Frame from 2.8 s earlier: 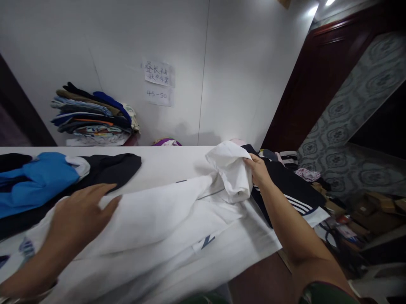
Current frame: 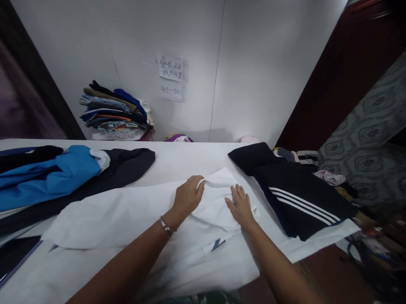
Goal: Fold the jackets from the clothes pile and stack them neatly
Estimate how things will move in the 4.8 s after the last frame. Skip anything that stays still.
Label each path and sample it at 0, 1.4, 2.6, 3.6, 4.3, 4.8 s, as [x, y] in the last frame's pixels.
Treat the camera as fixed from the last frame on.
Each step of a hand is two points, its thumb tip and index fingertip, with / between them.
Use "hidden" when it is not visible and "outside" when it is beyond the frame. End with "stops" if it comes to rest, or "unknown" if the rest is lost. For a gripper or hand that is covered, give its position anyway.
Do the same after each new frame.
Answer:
white hooded jacket with denim hem: [159, 224] [158, 225] [157, 223] [146, 220] [147, 224] [153, 223]
left hand: [201, 182]/[203, 180] [215, 218]/[220, 208] [203, 213]/[210, 210] [203, 197]/[206, 194] [200, 206]/[195, 192] unknown
right hand: [228, 199]/[231, 188] [248, 217]/[248, 204] [232, 212]/[230, 200] [215, 199]/[218, 187] [213, 183]/[218, 174] [224, 180]/[228, 173]

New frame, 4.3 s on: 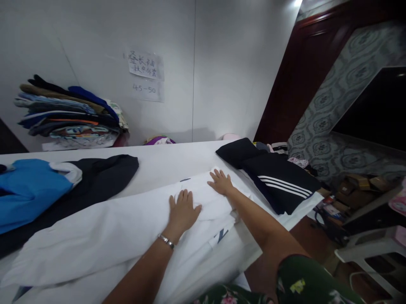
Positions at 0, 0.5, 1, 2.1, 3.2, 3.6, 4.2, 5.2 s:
white hooded jacket with denim hem: [143, 236] [147, 235] [156, 235] [191, 231] [178, 231] [176, 235] [169, 234] [173, 227]
right hand: [207, 182]/[210, 172] [217, 177]/[220, 170] [232, 181]/[234, 180] [205, 208]/[200, 198] [204, 213]/[197, 203] [203, 213]/[196, 203] [206, 209]/[201, 195] [204, 203]/[203, 190]

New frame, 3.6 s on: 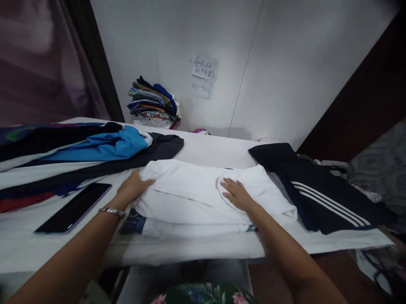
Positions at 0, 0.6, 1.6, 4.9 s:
white hooded jacket with denim hem: [200, 201] [195, 198] [198, 195] [234, 191]
left hand: [154, 177]/[140, 168] [223, 209]/[224, 191] [223, 210]/[224, 193] unknown
right hand: [224, 193]/[220, 184] [228, 191]/[226, 178] [227, 185]/[229, 176] [206, 193]/[205, 180]

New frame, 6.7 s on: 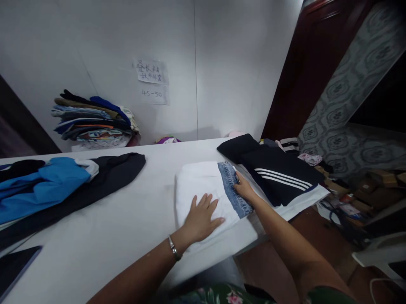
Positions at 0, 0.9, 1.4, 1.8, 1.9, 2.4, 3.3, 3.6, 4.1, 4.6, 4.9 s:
white hooded jacket with denim hem: [209, 194] [207, 203] [208, 197] [181, 202] [180, 205] [180, 198] stops
left hand: [224, 219]/[219, 201] [205, 183]/[199, 176] [187, 190]/[181, 189] unknown
right hand: [236, 184]/[236, 169] [219, 181]/[222, 172] [234, 183]/[240, 177] [210, 190]/[218, 178] [210, 192]/[217, 181] [215, 190]/[216, 188] [225, 209]/[225, 213] [227, 210]/[225, 211] [226, 207]/[226, 201] [214, 189]/[214, 181] [219, 188]/[217, 183]

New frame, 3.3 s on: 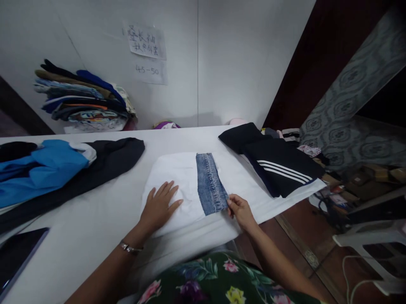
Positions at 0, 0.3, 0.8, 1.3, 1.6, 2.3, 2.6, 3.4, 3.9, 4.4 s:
white hooded jacket with denim hem: [184, 189] [183, 189] [183, 189] [182, 190] [182, 190] [183, 190] [185, 188] [180, 188] [171, 185] [172, 185]
left hand: [179, 201]/[179, 188] [180, 201]/[180, 188] [180, 200]/[179, 188] [193, 199]/[191, 185] [193, 199]/[191, 186] [193, 199]/[193, 187] [190, 196]/[189, 185] [152, 192]/[152, 192] [137, 196]/[130, 197] [146, 209]/[129, 199]
right hand: [226, 201]/[226, 203] [228, 201]/[226, 201] [228, 198]/[227, 192] [215, 180]/[216, 171] [220, 179]/[218, 174] [195, 168]/[202, 159] [198, 166]/[202, 158] [210, 172]/[217, 161] [215, 174]/[215, 171] [209, 190]/[210, 192]

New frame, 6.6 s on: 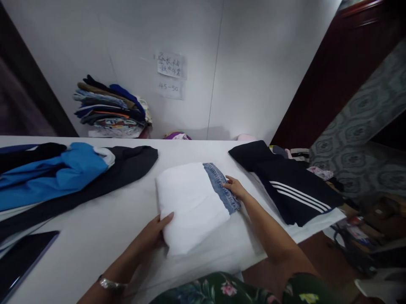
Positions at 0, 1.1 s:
right hand: [223, 182]/[224, 174] [230, 199]/[218, 198]

